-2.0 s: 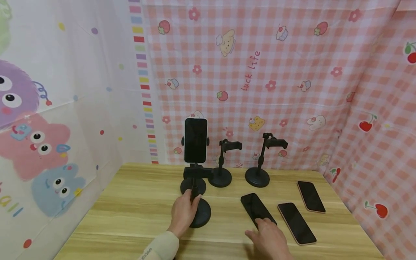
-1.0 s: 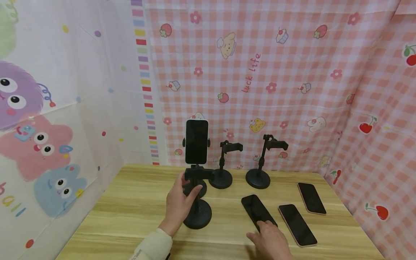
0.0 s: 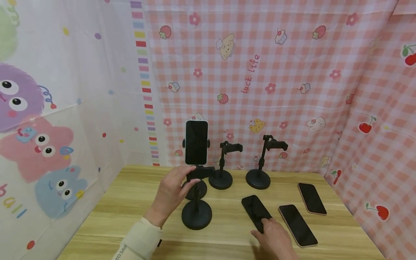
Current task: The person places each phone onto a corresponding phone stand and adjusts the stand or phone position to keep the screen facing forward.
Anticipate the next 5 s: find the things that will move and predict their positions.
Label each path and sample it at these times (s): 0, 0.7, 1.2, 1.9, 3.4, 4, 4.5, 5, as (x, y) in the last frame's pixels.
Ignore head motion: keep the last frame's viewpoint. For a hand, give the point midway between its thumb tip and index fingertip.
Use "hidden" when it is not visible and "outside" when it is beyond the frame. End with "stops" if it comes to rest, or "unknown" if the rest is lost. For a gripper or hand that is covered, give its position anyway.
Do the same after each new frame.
black smartphone: (259, 213) (259, 213) (257, 212) (258, 213) (256, 215) (256, 219) (254, 221) (251, 221)

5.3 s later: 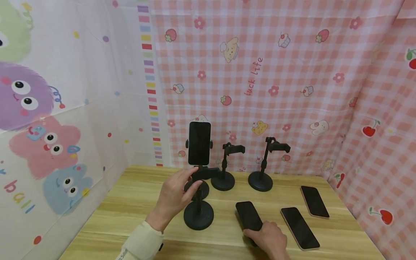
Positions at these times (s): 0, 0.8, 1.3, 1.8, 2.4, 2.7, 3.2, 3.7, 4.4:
black smartphone: (251, 220) (244, 204) (241, 195) (239, 190) (229, 184) (224, 182) (213, 181) (209, 179) (210, 176)
right hand: (251, 228) (240, 209) (239, 198) (236, 194) (226, 189) (222, 189) (211, 187) (207, 185) (208, 181)

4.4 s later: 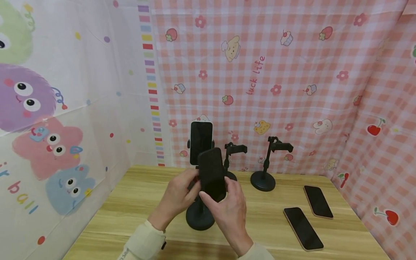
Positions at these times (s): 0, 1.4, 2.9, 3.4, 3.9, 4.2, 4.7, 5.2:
left hand: (201, 177) (204, 178) (205, 175) (203, 168) (206, 171) (204, 170) (200, 170) (198, 169)
right hand: (209, 182) (213, 178) (214, 177) (215, 177) (214, 178) (214, 178) (216, 171) (212, 167)

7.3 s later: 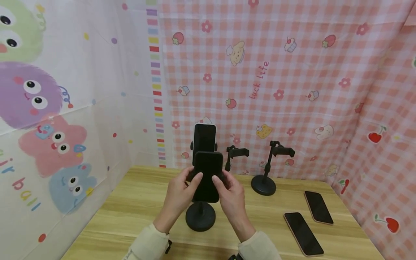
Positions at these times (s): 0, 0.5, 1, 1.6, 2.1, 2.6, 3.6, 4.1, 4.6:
black smartphone: (207, 177) (207, 177) (207, 178) (206, 176) (206, 176) (204, 175) (197, 176) stops
left hand: (201, 170) (201, 171) (201, 171) (199, 171) (199, 170) (197, 168) (190, 167) stops
right hand: (213, 170) (213, 169) (213, 170) (212, 169) (212, 169) (209, 169) (203, 170) (203, 170) (205, 172)

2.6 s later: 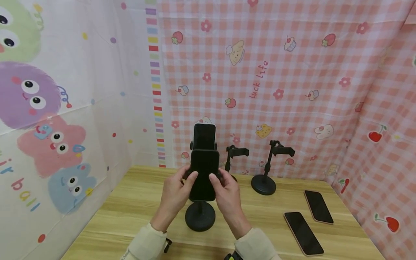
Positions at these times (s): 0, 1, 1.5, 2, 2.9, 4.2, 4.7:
left hand: (196, 168) (189, 167) (189, 167) (191, 169) (193, 191) (209, 218) (205, 235)
right hand: (209, 169) (202, 170) (202, 170) (205, 172) (210, 174) (229, 181) (239, 182)

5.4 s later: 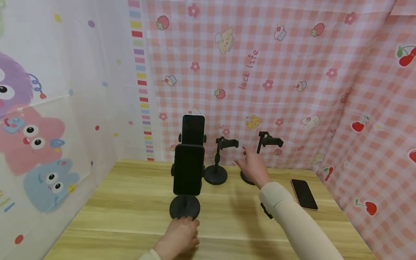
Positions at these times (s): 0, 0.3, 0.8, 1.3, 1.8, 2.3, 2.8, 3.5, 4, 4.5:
black phone stand with round base: (217, 160) (217, 160) (218, 159) (219, 160) (224, 164) (227, 169) stops
right hand: (236, 151) (233, 143) (227, 143) (229, 146) (232, 149) stops

